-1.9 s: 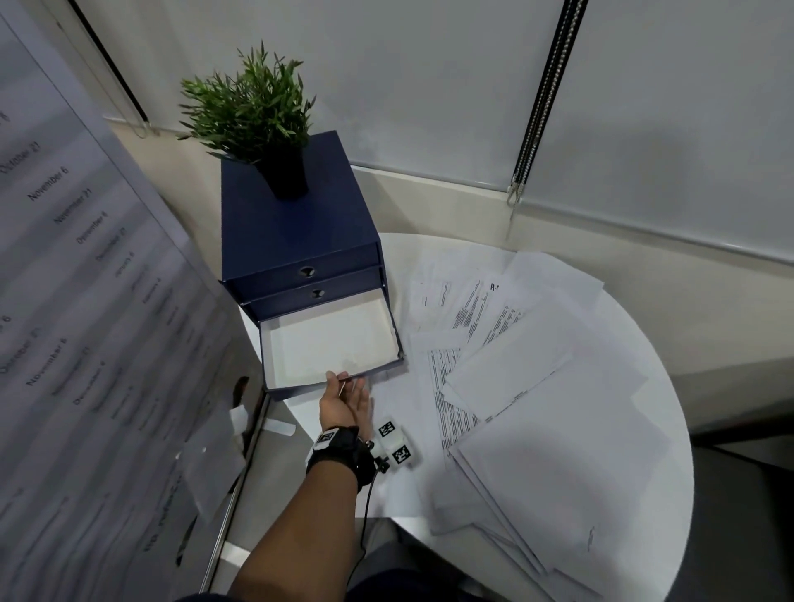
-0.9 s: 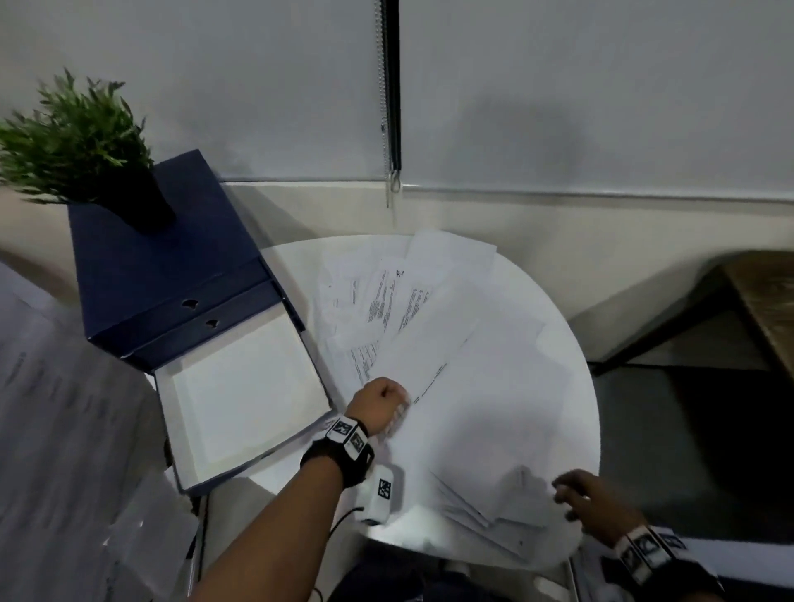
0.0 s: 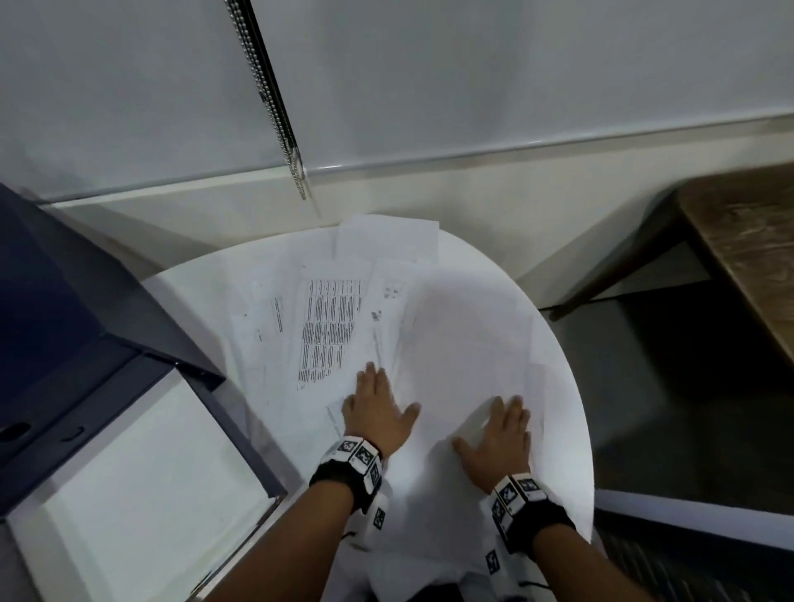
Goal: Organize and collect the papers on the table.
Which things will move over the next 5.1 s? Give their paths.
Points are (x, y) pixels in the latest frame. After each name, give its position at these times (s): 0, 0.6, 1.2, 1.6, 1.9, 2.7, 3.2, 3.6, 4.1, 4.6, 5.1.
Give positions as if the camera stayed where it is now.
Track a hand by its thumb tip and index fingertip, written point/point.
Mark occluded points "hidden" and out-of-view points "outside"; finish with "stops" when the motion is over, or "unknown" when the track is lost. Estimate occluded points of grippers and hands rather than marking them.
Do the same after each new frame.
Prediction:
main stack of white papers: (453, 410) (456, 413) (451, 421) (415, 424) (413, 428) (413, 391) (361, 397) (376, 410) (418, 428) (390, 421) (377, 409)
printed task list sheets: hidden hidden hidden hidden hidden hidden (469, 425) (485, 417) (506, 414) (506, 450) (557, 438)
left hand: (416, 399)/(376, 367) (330, 387)/(303, 369) (352, 411)/(331, 384) (368, 399)/(353, 391) (370, 410)/(356, 402) (384, 339)/(364, 315) (312, 369)/(297, 363) (329, 392)/(303, 385) (374, 397)/(355, 384) (347, 391)/(336, 375) (315, 379)/(307, 364)
right hand: (456, 435)/(506, 399) (466, 422)/(523, 391) (472, 400)/(524, 369) (461, 383)/(499, 349) (438, 390)/(467, 348) (450, 374)/(483, 343) (494, 379)/(527, 353) (452, 395)/(482, 362) (484, 417)/(524, 387) (513, 420)/(525, 428) (571, 372)/(573, 359)

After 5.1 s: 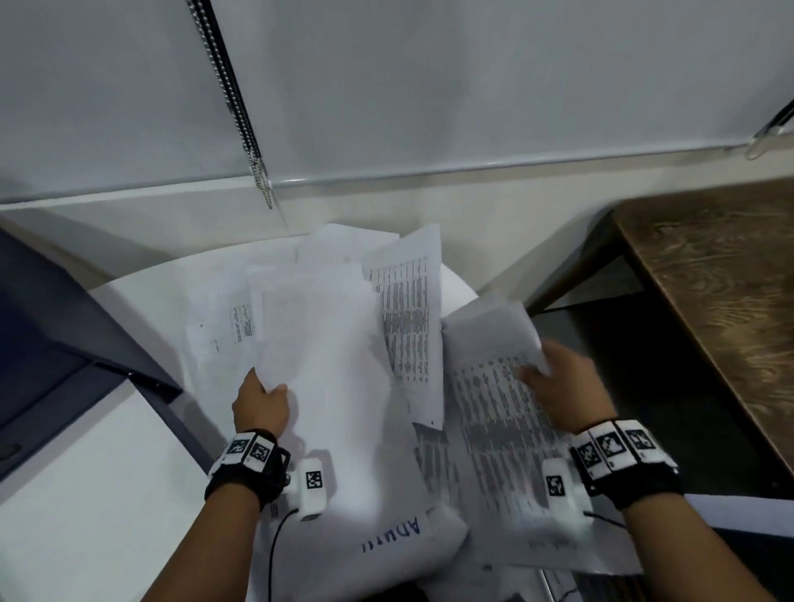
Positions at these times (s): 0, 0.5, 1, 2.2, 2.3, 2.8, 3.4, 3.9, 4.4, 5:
main stack of white papers: (341, 416) (345, 428) (315, 385) (349, 429) (350, 425) (335, 271) (349, 265) (361, 310) (371, 318) (366, 326)
printed task list sheets: (511, 434) (507, 361) (387, 460) (358, 469) (359, 465) (352, 358) (359, 320) (361, 323) (372, 331) (370, 338)
left hand: (279, 387)/(270, 373) (292, 383)/(267, 390) (269, 405)/(260, 400) (311, 396)/(273, 370) (302, 390)/(268, 357) (274, 293)/(251, 259) (284, 289)/(281, 277) (295, 300)/(282, 278) (252, 351)/(251, 320) (224, 238)/(231, 220)
right hand: (522, 371)/(524, 360) (550, 290)/(551, 260) (420, 383)/(420, 366) (392, 403)/(400, 408) (383, 401)/(393, 400) (418, 309)/(407, 279) (430, 316)/(433, 301) (417, 319)/(430, 293) (431, 313)/(438, 295) (423, 313)/(431, 291)

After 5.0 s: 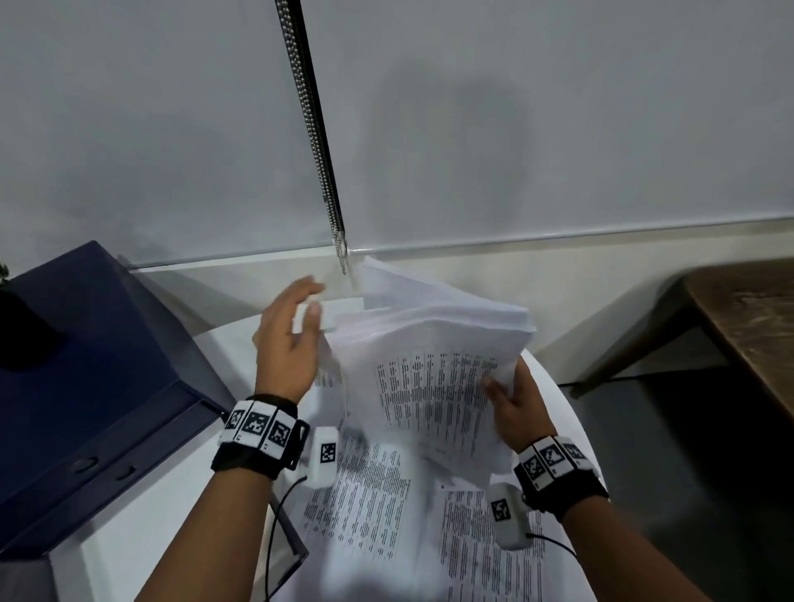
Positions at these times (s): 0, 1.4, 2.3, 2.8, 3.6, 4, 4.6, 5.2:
main stack of white papers: (428, 385) (463, 364) (506, 397) (514, 501) (517, 493) (539, 479) (503, 467) (494, 468)
printed task list sheets: (432, 397) (463, 370) (502, 407) (514, 505) (517, 493) hidden hidden hidden
printed sheets marked IT: (360, 496) (360, 496) (360, 496) (379, 457) (420, 343) (547, 453) (529, 461) (516, 463)
printed sheets marked Admin: hidden hidden hidden (480, 475) (480, 475) (480, 475) (424, 457) (414, 463)
left hand: (318, 305)/(324, 289) (401, 368)/(386, 339) (366, 402)/(358, 371) (421, 450)/(395, 439) (330, 412)/(321, 415) (447, 497)/(443, 470) (358, 463)/(309, 464) (363, 471)/(299, 480)
right hand: (483, 376)/(491, 355) (509, 377)/(517, 352) (539, 401)/(540, 391) (554, 506)/(556, 505) (550, 479)/(548, 467) (570, 429)/(543, 447) (542, 479)/(547, 457) (537, 472)/(542, 448)

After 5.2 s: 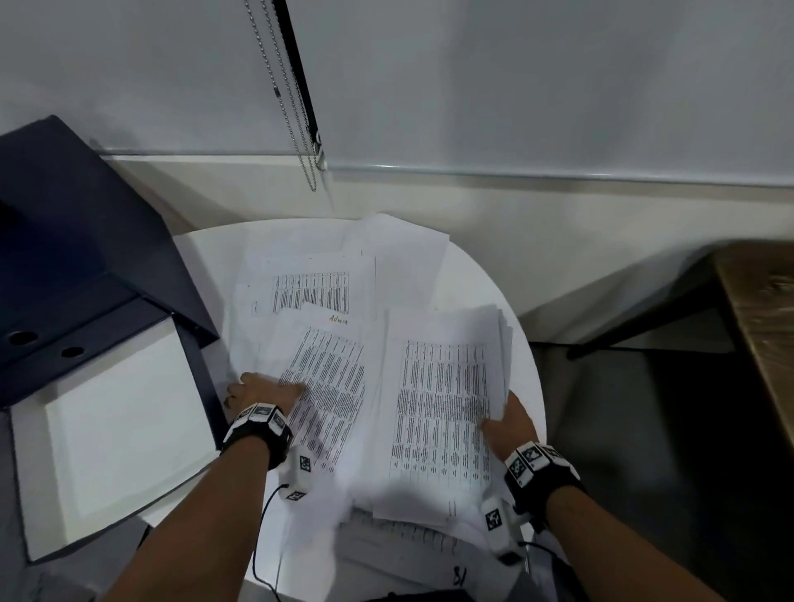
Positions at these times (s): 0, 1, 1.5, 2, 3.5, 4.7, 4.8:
main stack of white papers: (440, 410) (472, 445) (440, 436) (437, 423) (435, 415) (436, 432) (435, 430)
printed sheets marked Admin: (320, 391) (420, 419) (425, 415) (430, 408) (429, 408) hidden hidden
printed sheets with small HR heading: hidden (296, 395) (296, 395) (299, 394) (289, 248) (433, 426) (432, 424)
left hand: (309, 389)/(248, 386) (386, 387)/(357, 356) (403, 410)/(377, 381) (288, 394)/(232, 388) (240, 271)/(224, 263) (368, 398)/(364, 403) (342, 375)/(334, 372)
right hand: (481, 421)/(495, 400) (480, 401)/(483, 400) (461, 431)/(476, 405) (466, 432)/(483, 407) (468, 431)/(487, 405) stops

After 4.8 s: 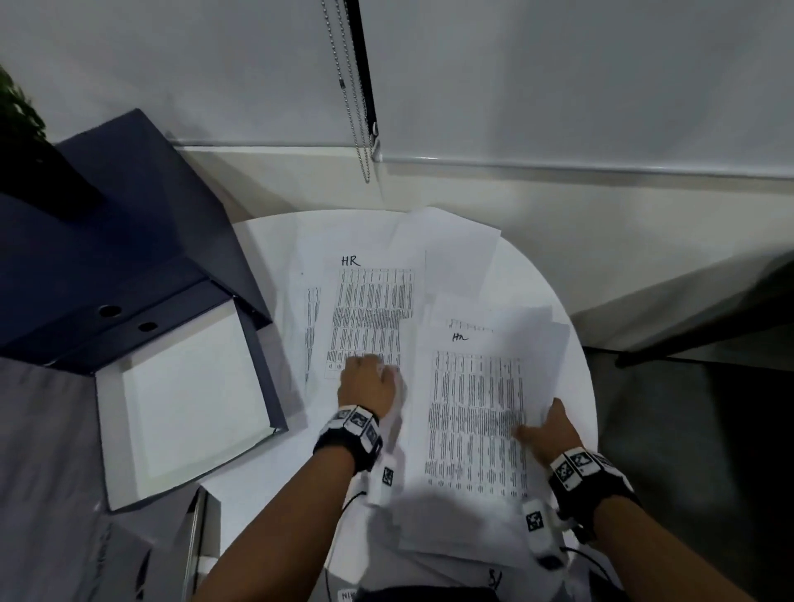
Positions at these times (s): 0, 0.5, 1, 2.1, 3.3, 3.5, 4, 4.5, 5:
main stack of white papers: (478, 428) (475, 427) (475, 428) (495, 443) (423, 328) (431, 313) (489, 427) stops
printed sheets with large HR heading: (370, 320) (372, 319) (371, 320) (449, 376) (438, 359) (430, 347) (466, 431) (465, 428) (472, 427)
blank white sheets: hidden hidden hidden (336, 358) hidden hidden (334, 387) (335, 381) (361, 370)
left hand: (388, 365)/(379, 362) (351, 343)/(290, 348) (363, 358)/(313, 355) (398, 382)/(376, 365) (378, 357)/(364, 329) (384, 341)/(365, 319) (348, 389)/(297, 375) (358, 379)/(300, 369) (338, 369)/(318, 360)
right hand: (512, 428)/(538, 412) (510, 431)/(537, 414) (509, 431)/(536, 415) (521, 404)/(534, 406) (482, 357)/(490, 332) (491, 342)/(494, 331) (515, 450)/(526, 450) (518, 445)/(530, 446) (519, 445)/(528, 444)

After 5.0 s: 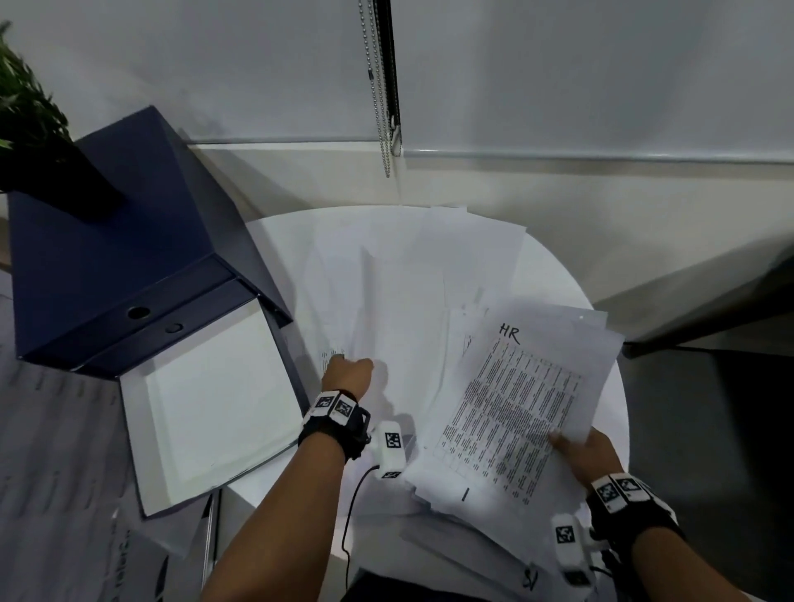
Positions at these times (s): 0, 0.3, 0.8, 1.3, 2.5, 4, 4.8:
main stack of white papers: (515, 416) (505, 417) (552, 415) (503, 428) (501, 428) (514, 421) (504, 426)
printed sheets with large HR heading: (512, 418) (505, 417) (556, 396) hidden hidden hidden hidden
blank white sheets: (391, 366) (389, 282) (472, 432) (495, 420) (500, 424) hidden hidden
blank white sheets: (453, 267) (453, 267) (453, 267) (453, 267) (434, 266) (515, 415) (507, 419)
left hand: (365, 366)/(343, 358) (356, 295)/(338, 267) (427, 406)/(415, 366) (420, 339)/(396, 328) (398, 293)/(375, 282) (441, 397)/(435, 386) (358, 411)/(312, 440)
right hand: (551, 435)/(558, 435) (550, 432)/(554, 427) (552, 436)/(556, 422) (538, 433)/(554, 422) (545, 440)/(557, 423) (538, 439)/(572, 423) (540, 440)/(574, 421)

